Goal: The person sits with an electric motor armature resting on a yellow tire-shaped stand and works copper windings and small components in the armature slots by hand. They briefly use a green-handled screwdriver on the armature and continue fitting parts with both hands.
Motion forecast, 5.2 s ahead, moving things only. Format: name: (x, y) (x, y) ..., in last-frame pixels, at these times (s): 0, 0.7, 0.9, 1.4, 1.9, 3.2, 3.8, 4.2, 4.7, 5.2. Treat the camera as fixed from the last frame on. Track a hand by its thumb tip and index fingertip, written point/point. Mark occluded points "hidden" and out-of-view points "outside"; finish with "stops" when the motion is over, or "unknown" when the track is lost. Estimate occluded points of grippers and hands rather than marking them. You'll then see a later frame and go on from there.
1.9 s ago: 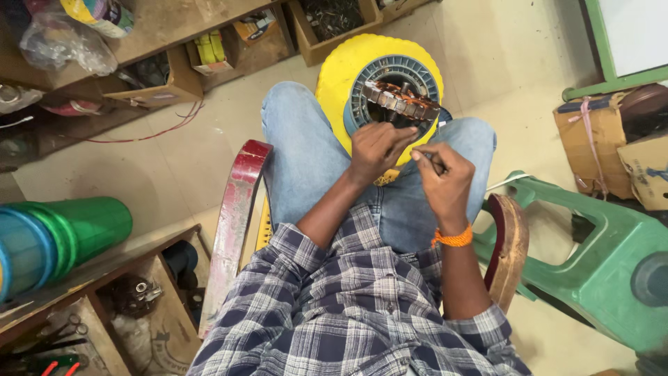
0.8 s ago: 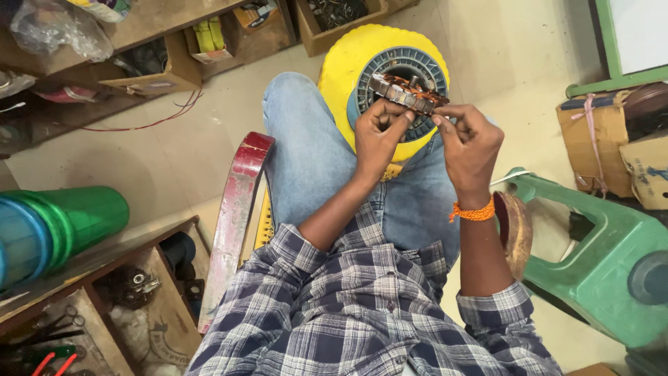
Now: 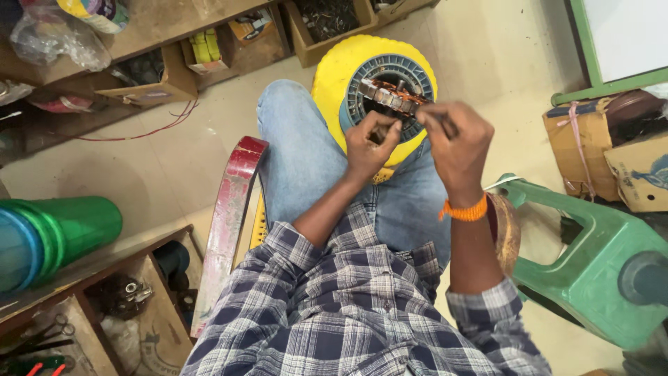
small dark slim hand tool: (443, 123) (443, 125) (434, 142) (442, 148) (439, 92) (432, 95) (435, 125) (432, 153) (430, 91) (437, 131)
left hand: (399, 122)/(393, 125) (403, 119)/(400, 122) (400, 126)/(395, 117) (404, 129)/(399, 125) (401, 117)/(398, 119) (397, 120)/(395, 122) (400, 117)/(398, 117) (411, 141)/(412, 129) (395, 116)/(394, 119) (401, 118)/(398, 119)
right hand: (423, 116)/(427, 109) (430, 121)/(434, 119) (419, 135)/(421, 133) (424, 138)/(430, 135) (422, 85)/(426, 86) (414, 89)/(416, 84) (422, 123)/(425, 121) (416, 143)/(421, 141) (415, 87)/(417, 85) (425, 126)/(429, 124)

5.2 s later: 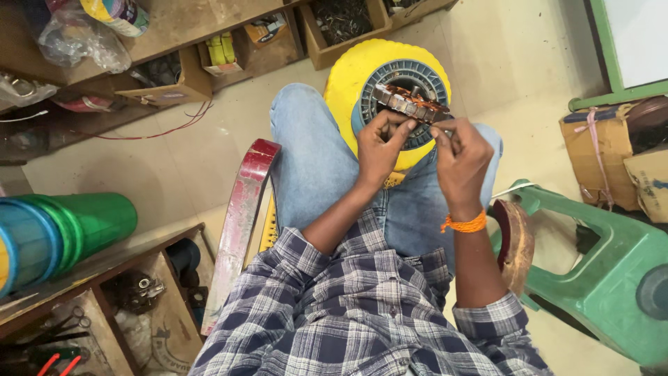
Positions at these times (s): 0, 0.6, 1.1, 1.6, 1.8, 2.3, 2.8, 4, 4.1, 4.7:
small dark slim hand tool: (450, 136) (459, 146) (460, 99) (437, 150) (436, 164) (443, 89) (449, 138) (462, 122) (453, 136) (458, 154)
left hand: (413, 122)/(411, 123) (411, 128)/(408, 123) (414, 117)/(413, 119) (418, 143)/(423, 130) (418, 140)/(419, 132) (410, 120)/(406, 126) (412, 126)/(409, 124) (413, 125)/(411, 127) (414, 130)/(411, 125) (416, 134)/(414, 126)
right hand: (438, 131)/(442, 129) (437, 138)/(445, 133) (440, 92)/(442, 92) (426, 140)/(430, 139) (422, 154)/(428, 154) (427, 85)/(430, 82) (436, 131)/(439, 128) (444, 116)/(446, 114) (437, 129)/(441, 127) (440, 145)/(447, 141)

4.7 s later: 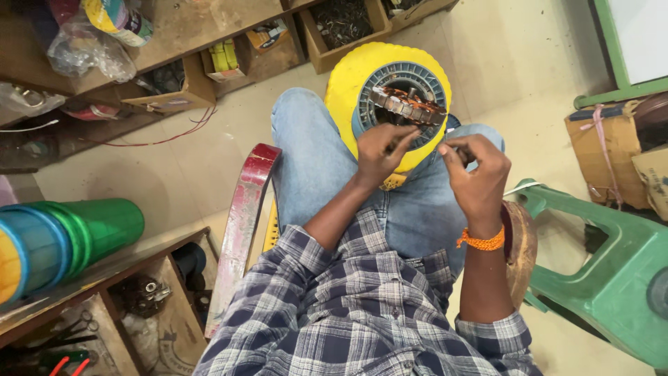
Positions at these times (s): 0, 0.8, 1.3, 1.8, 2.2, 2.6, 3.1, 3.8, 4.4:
small dark slim hand tool: (459, 155) (457, 130) (448, 161) (443, 93) (449, 88) (463, 118) (435, 147) (445, 98) (451, 134)
left hand: (416, 135)/(414, 128) (416, 130)/(413, 130) (418, 139)/(419, 130) (409, 124)/(408, 127) stops
right hand: (440, 146)/(448, 142) (441, 125)/(446, 125) (432, 153)/(434, 152) (427, 87)/(429, 86) (430, 82)/(433, 84) (444, 112)/(445, 109) (421, 139)/(426, 137) (430, 96)/(433, 93) (435, 131)/(440, 128)

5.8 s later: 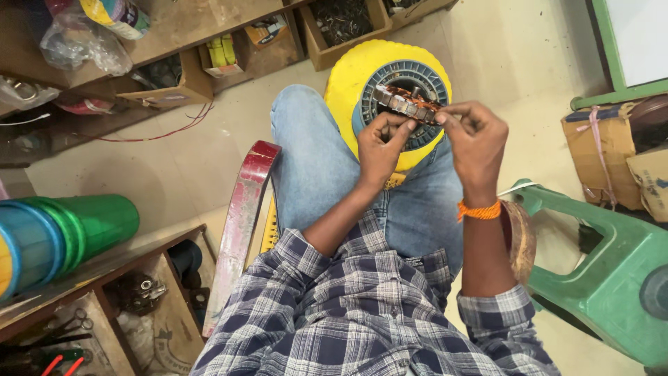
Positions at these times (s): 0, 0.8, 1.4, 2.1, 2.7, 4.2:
small dark slim hand tool: (459, 120) (462, 122) (459, 118) (428, 148) (455, 161) (434, 160)
left hand: (413, 120)/(411, 122) (418, 138)/(419, 116) (419, 132)/(417, 98) (415, 132)/(413, 96) (408, 136)/(402, 132) (414, 143)/(423, 131)
right hand: (441, 116)/(444, 112) (445, 110)/(440, 114) (440, 114)/(445, 109) (415, 139)/(420, 138) (434, 150)/(438, 146) (421, 150)/(426, 146)

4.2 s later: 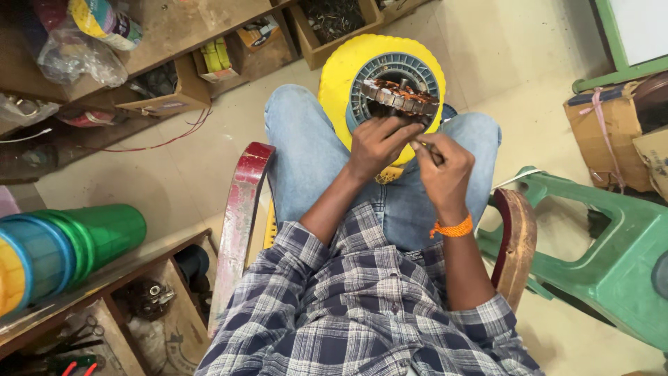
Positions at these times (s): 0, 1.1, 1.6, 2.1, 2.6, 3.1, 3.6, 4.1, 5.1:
small dark slim hand tool: (431, 153) (446, 123) (449, 153) (438, 81) (441, 129) (451, 90) (453, 124) (433, 148) (462, 112)
left hand: (411, 136)/(418, 124) (408, 119)/(406, 121) (409, 129)/(408, 123) (406, 114)/(404, 116) (408, 119)/(406, 121) (407, 116)/(406, 116) (403, 126)/(401, 118) (408, 134)/(418, 120) (408, 119)/(405, 120)
right hand: (417, 143)/(422, 139) (432, 120)/(436, 118) (430, 144)/(434, 139) (420, 79)/(421, 79) (426, 122)/(430, 119) (432, 88)/(433, 85) (436, 119)/(439, 113) (415, 140)/(421, 135) (445, 108)/(448, 107)

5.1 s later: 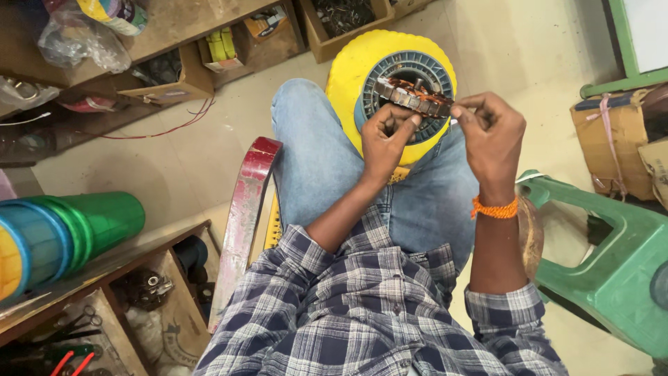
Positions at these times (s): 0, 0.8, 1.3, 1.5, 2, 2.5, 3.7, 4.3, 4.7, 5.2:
small dark slim hand tool: (473, 114) (448, 162) (472, 118) (452, 85) (461, 126) (472, 115) (445, 148) (455, 110) (455, 89) (462, 126)
left hand: (416, 118)/(414, 119) (425, 137)/(427, 129) (413, 125)/(412, 120) (413, 116)/(411, 116) (414, 117)/(412, 119) (413, 115)/(410, 118) (416, 130)/(431, 117) (417, 115)/(409, 117) (417, 117)/(413, 120) (415, 122)/(412, 123)
right hand: (456, 108)/(458, 108) (431, 153)/(435, 148) (446, 113)/(449, 107) (431, 81)/(433, 77) (446, 119)/(449, 115) (454, 110)/(456, 105) (437, 136)/(436, 124) (441, 106)/(443, 99) (435, 84)/(437, 84) (446, 118)/(451, 115)

